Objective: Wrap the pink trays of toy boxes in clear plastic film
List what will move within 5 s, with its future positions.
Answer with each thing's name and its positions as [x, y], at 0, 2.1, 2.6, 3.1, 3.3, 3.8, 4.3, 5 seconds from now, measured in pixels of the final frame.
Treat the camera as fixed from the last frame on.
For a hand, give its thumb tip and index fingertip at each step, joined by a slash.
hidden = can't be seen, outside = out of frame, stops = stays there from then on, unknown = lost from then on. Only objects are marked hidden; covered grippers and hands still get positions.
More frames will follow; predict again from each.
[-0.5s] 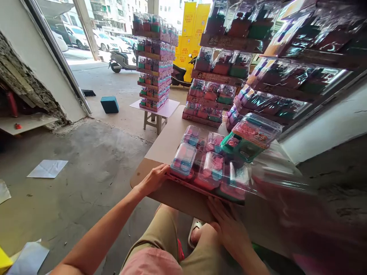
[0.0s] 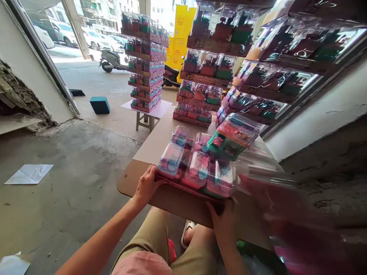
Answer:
pink tray of toy boxes: [195, 170] [191, 170] [197, 176] [203, 169] [201, 171] [199, 166] stops
green toy box with clear lid: [233, 137] [219, 156] [198, 154] [181, 141] [177, 138] [191, 133] [225, 142] [224, 135]
clear plastic film bag: [195, 174] [191, 167] [198, 174] [202, 171] [199, 173] [199, 179] stops
left hand: [163, 177]/[159, 174] [160, 175]/[163, 165] unknown
right hand: [209, 200]/[219, 197] [224, 193]/[218, 185] [230, 189]/[239, 180] [239, 195]/[229, 189] [235, 206]/[222, 199] [235, 209]/[225, 204] [238, 212]/[226, 206] [217, 211]/[213, 212]

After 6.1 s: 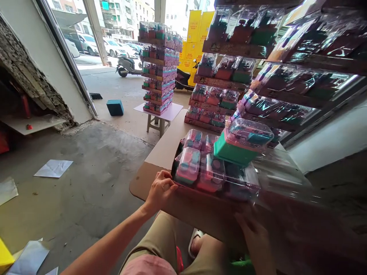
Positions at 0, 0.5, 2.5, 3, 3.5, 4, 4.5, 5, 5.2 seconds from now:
left hand: [177, 184]/[176, 190] [182, 195]/[174, 202] [180, 192]/[171, 197] [179, 184]/[173, 185] [186, 174]/[180, 180] [191, 176]/[183, 183] [190, 191]/[182, 195] [188, 188]/[180, 192] [187, 189]/[180, 192]
right hand: [235, 213]/[235, 214] [197, 223]/[193, 216] [258, 214]/[259, 208] [265, 175]/[253, 178] [246, 158]/[249, 161] unknown

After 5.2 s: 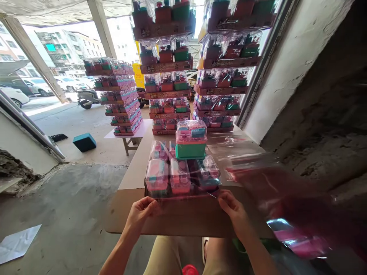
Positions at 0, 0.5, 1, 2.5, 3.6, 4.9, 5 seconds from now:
right hand: [219, 198]/[220, 204] [220, 199]/[221, 206] [222, 197]/[222, 203] [218, 189]/[218, 188] [214, 199]/[216, 203] [213, 194]/[215, 199] [212, 194]/[215, 199]

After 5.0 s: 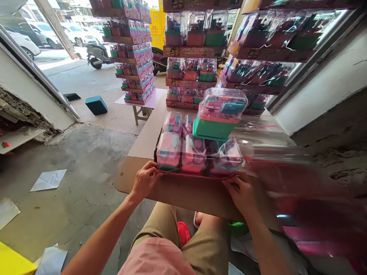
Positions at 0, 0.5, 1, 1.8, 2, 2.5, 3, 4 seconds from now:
pink tray of toy boxes: [197, 151] [197, 151] [197, 151] [197, 151] [197, 151] [197, 151] [197, 151] [190, 156]
left hand: [161, 171]/[160, 176] [161, 171]/[160, 178] [162, 171]/[159, 178] [160, 170]/[155, 173] [159, 171]/[158, 169] [164, 171]/[165, 172] [163, 171]/[165, 172] [157, 164]/[156, 164]
right hand: [224, 179]/[225, 183] [223, 178]/[224, 184] [223, 177]/[224, 183] [227, 176]/[230, 185] [229, 178]/[230, 182] [181, 200]/[175, 183] [233, 195]/[228, 185] [229, 142]/[259, 110]

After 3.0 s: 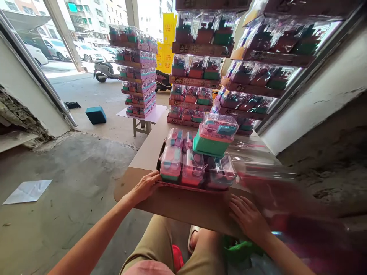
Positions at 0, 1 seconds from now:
left hand: [164, 182]/[165, 183] [157, 175]/[156, 175]
right hand: [229, 208]/[224, 199] [225, 157]/[247, 133]

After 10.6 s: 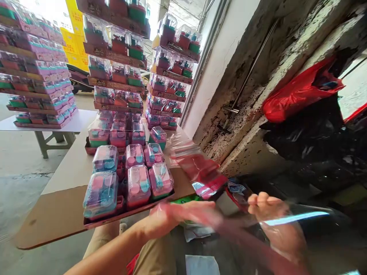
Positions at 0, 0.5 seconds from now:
clear plastic film bag: [264, 237] [204, 213]
left hand: [174, 200]/[211, 216] [175, 184]/[180, 185]

